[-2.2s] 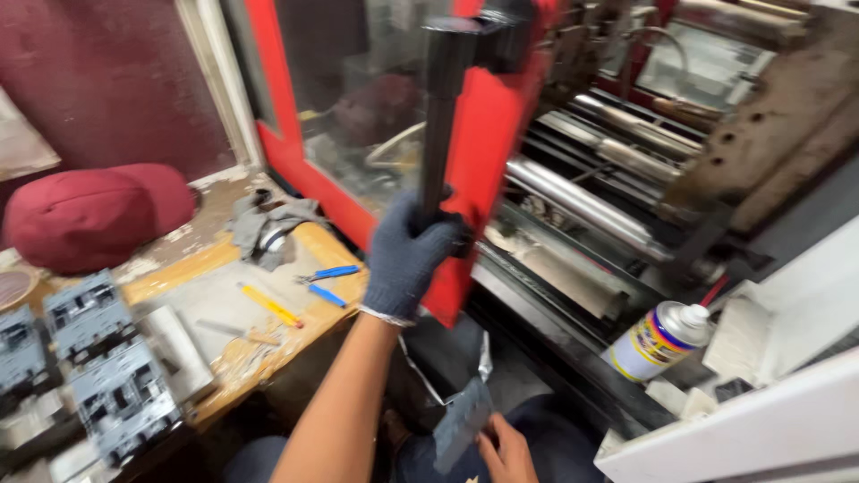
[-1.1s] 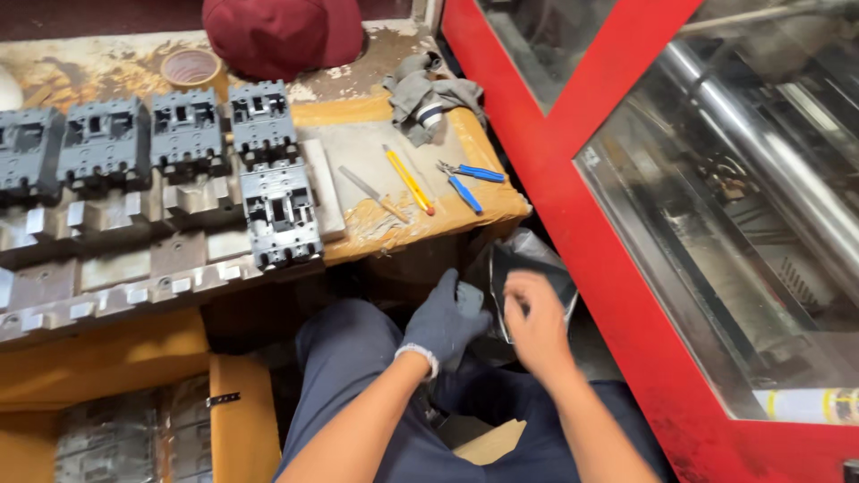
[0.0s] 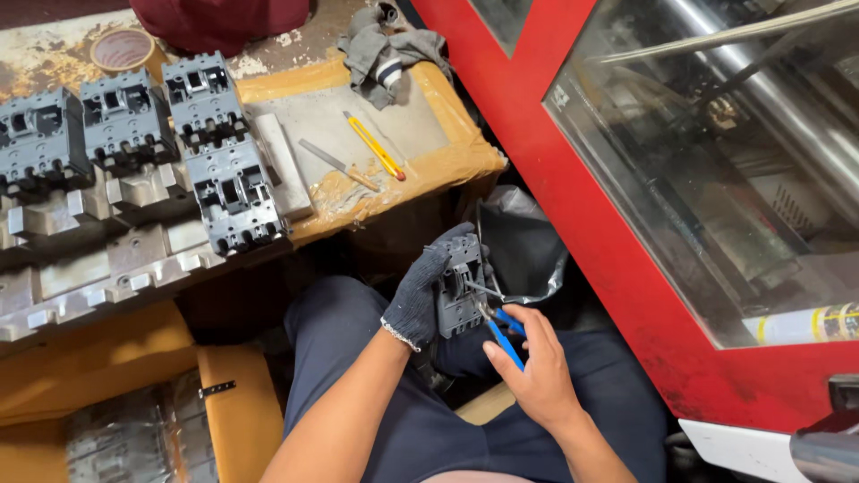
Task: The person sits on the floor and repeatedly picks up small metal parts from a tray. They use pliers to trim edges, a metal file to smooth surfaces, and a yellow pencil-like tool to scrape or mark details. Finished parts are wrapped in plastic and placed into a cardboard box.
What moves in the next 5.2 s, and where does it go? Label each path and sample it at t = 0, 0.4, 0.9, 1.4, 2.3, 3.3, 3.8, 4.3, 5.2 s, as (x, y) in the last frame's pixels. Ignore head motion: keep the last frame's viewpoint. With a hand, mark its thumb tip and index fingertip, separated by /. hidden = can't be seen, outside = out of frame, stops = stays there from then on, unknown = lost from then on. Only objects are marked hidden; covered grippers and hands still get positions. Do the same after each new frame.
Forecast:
grey molded plastic breaker housing: (459, 284) (474, 279) (482, 284) (464, 291) (497, 293) (486, 290) (444, 273) (472, 280) (430, 214)
blue-handled cutting pliers: (502, 330) (501, 334) (511, 340) (527, 332) hidden (506, 350) (538, 318) (450, 146) (437, 117)
left hand: (444, 251)/(469, 227) (482, 302)/(486, 249) (496, 298)/(498, 259) (459, 255)/(472, 239) (509, 302)/(519, 284) (498, 315)/(498, 261) (444, 254)/(445, 240) (490, 278)/(481, 256) (488, 282)/(489, 265)
right hand: (492, 350)/(508, 313) (491, 348)/(508, 318) (499, 351)/(510, 329) (518, 341)/(518, 323) (531, 320)/(528, 305) (501, 358)/(499, 333) (546, 300)/(532, 306) (438, 162)/(449, 136) (371, 171)/(360, 153)

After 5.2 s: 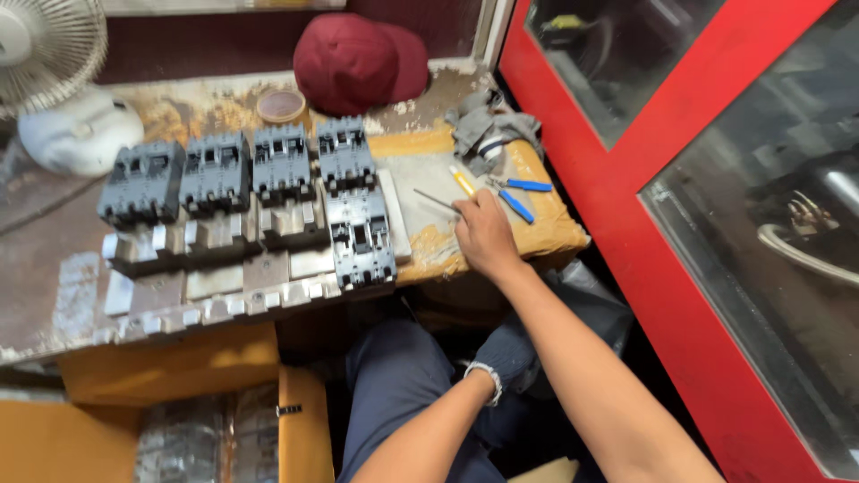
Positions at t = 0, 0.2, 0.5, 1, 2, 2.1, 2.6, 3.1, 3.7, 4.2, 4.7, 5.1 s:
grey molded plastic breaker housing: (510, 268) (505, 253) (496, 221) (492, 205) (493, 202) (496, 205) (581, 347) (516, 233) (493, 202) (489, 203) (488, 204) (485, 216)
metal file with tan handle: (444, 204) (499, 230) (566, 317) (501, 269) (490, 261) (498, 303) (619, 298) (677, 289) (499, 261) (495, 258) (513, 310) (527, 347)
left hand: (538, 343)/(541, 327) (530, 327)/(530, 308) (506, 228)/(506, 206) (504, 208)/(508, 192) (503, 207)/(504, 188) (506, 206)/(510, 188) (559, 346)/(569, 305) (534, 259)/(526, 227) (503, 218)/(499, 185) (495, 213)/(493, 181) (500, 214)/(499, 185) (497, 228)/(484, 189)
right hand: (462, 220)/(456, 203) (508, 255)/(497, 244) (573, 318)/(557, 323) (511, 278)/(503, 292) (499, 273)/(495, 288) (507, 309)/(503, 325) (619, 309)/(608, 311) (667, 306)/(645, 307) (512, 275)/(502, 291) (496, 251)/(489, 268) (486, 240)/(483, 253) (536, 360)/(527, 372)

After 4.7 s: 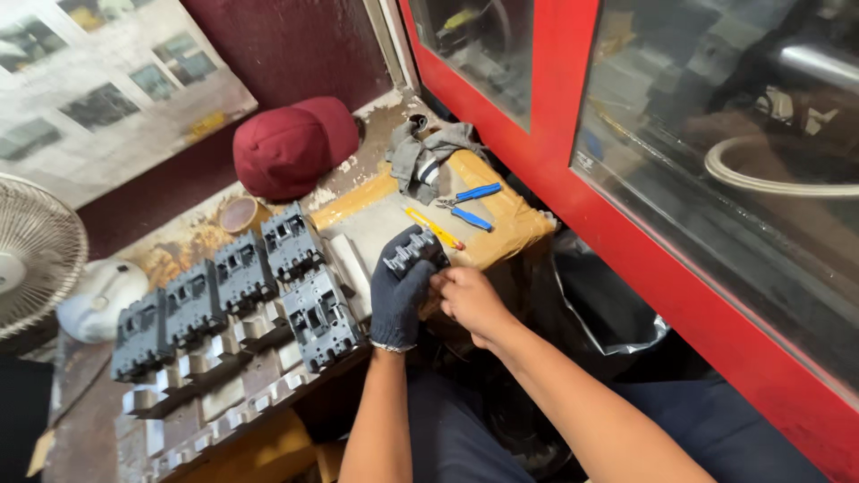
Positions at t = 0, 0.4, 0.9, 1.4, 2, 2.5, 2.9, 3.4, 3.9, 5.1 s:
grey molded plastic breaker housing: (413, 255) (407, 273) hidden hidden (510, 367) (555, 412) (538, 379) (525, 370) (529, 372) (502, 356)
metal file with tan handle: (501, 333) (536, 361) (433, 282) (409, 244) stops
yellow utility knife: (434, 228) (434, 228) (434, 228) (417, 226) (543, 315) (608, 368) (582, 409) (556, 422) (555, 424) (543, 436)
left hand: (427, 261)/(419, 229) (420, 282)/(397, 246) (537, 355)/(536, 351) (528, 340)/(527, 328) (509, 342)/(516, 332) (527, 355)/(565, 350) (506, 342)/(543, 346) (492, 338)/(521, 335) (497, 339)/(520, 333) (482, 343)/(504, 315)
right hand: (438, 281)/(440, 296) (547, 374)/(543, 390) (440, 301)/(438, 283) (424, 241)/(421, 223) (542, 328)/(531, 316) (579, 383)/(581, 374) (570, 432)/(572, 406) (559, 431)/(563, 425) (554, 431)/(558, 426) (539, 445)/(537, 425)

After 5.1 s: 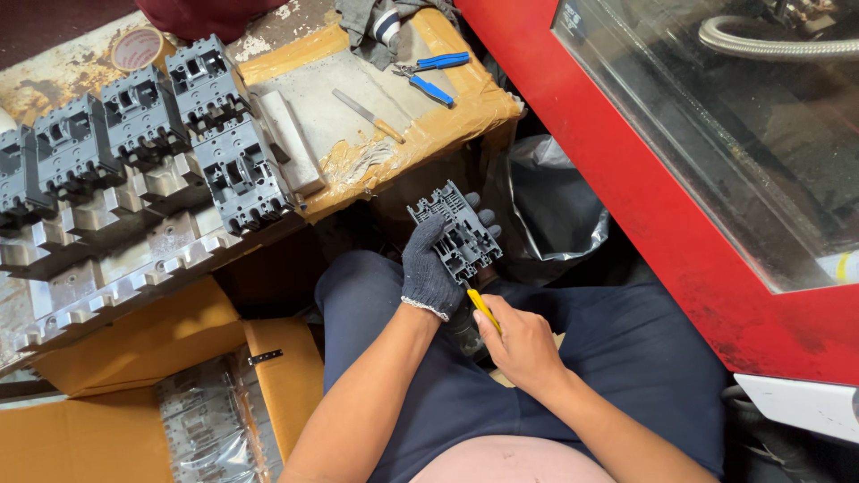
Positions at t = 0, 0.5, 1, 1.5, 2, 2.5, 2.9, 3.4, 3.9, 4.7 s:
grey molded plastic breaker housing: (455, 232) (448, 232) (447, 234) (447, 233) (461, 232) (471, 236) (482, 242) (475, 247) (526, 320) (469, 247)
yellow utility knife: (483, 310) (474, 295) (503, 272) (492, 286) (528, 278) (504, 284) (495, 275) (538, 271) (592, 268) (474, 331)
left hand: (436, 215)/(462, 194) (430, 215)/(459, 198) (416, 208)/(450, 196) (415, 208)/(448, 197) (427, 217)/(477, 194) (444, 225)/(488, 199) (471, 244)/(483, 191) (419, 216)/(479, 191) (526, 286)/(554, 283) (448, 223)/(476, 205)
right hand: (478, 315)/(479, 299) (477, 309)/(480, 292) (506, 284)/(508, 263) (499, 295)/(500, 287) (508, 285)/(503, 274) (511, 298)/(515, 297) (498, 289)/(513, 299) (519, 279)/(529, 264) (554, 292)/(563, 255) (480, 338)/(485, 347)

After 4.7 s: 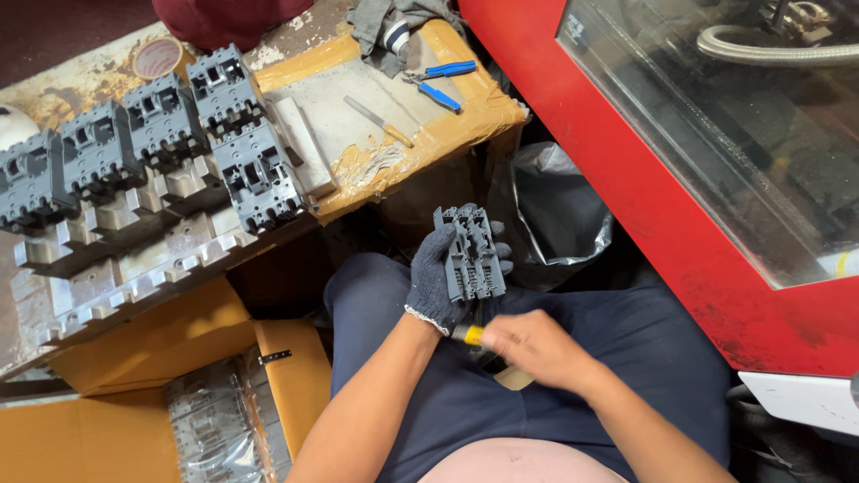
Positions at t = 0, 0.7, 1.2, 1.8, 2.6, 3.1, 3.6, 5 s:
yellow utility knife: (475, 335) (511, 296) (508, 289) (534, 316) (498, 299) (530, 301) (514, 293) (568, 288)
left hand: (449, 229)/(477, 211) (435, 227)/(466, 212) (444, 230)/(459, 204) (439, 232)/(446, 197) (445, 234)/(452, 198) (440, 233)/(452, 196) (450, 240)/(468, 203) (455, 266)/(484, 203)
right hand: (482, 341)/(487, 351) (518, 304)/(508, 278) (512, 297)/(503, 275) (532, 289)/(508, 288) (500, 305)/(497, 290) (511, 301)/(502, 294) (480, 312)/(490, 285) (536, 292)/(535, 271)

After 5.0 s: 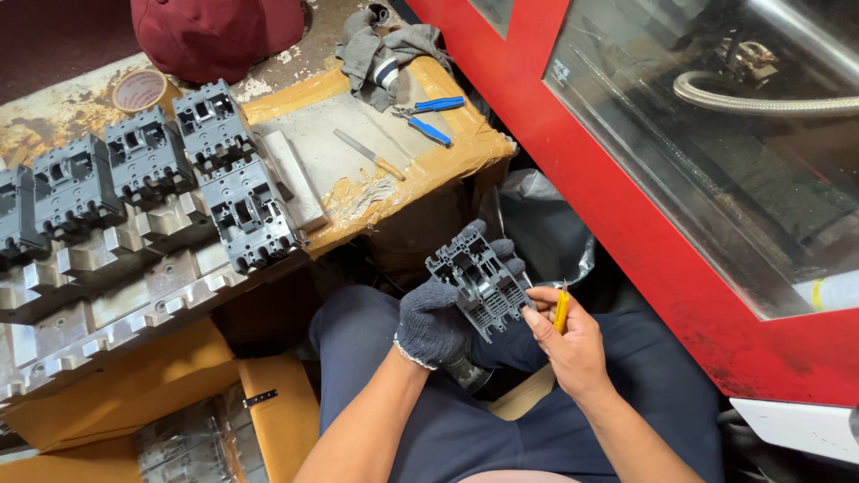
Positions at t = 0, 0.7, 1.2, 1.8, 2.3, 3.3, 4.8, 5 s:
grey molded plastic breaker housing: (479, 282) (469, 279) (471, 290) (499, 304) (510, 319) (51, 280) (31, 306) (31, 306)
yellow utility knife: (561, 310) (490, 308) (487, 313) (525, 343) (575, 314) (522, 307) (556, 323) (497, 235)
left hand: (454, 291)/(480, 228) (442, 277)/(470, 247) (444, 281)/(473, 254) (482, 256)/(509, 272) (514, 352)/(492, 275) (66, 256)/(21, 245) (512, 349)/(506, 343) (508, 327)/(504, 322)
right hand: (530, 315)/(528, 293) (491, 321)/(502, 322) (493, 331)/(505, 329) (514, 348)/(514, 322) (556, 308)/(545, 295) (523, 321)/(516, 304) (550, 316)/(546, 304) (497, 233)/(491, 222)

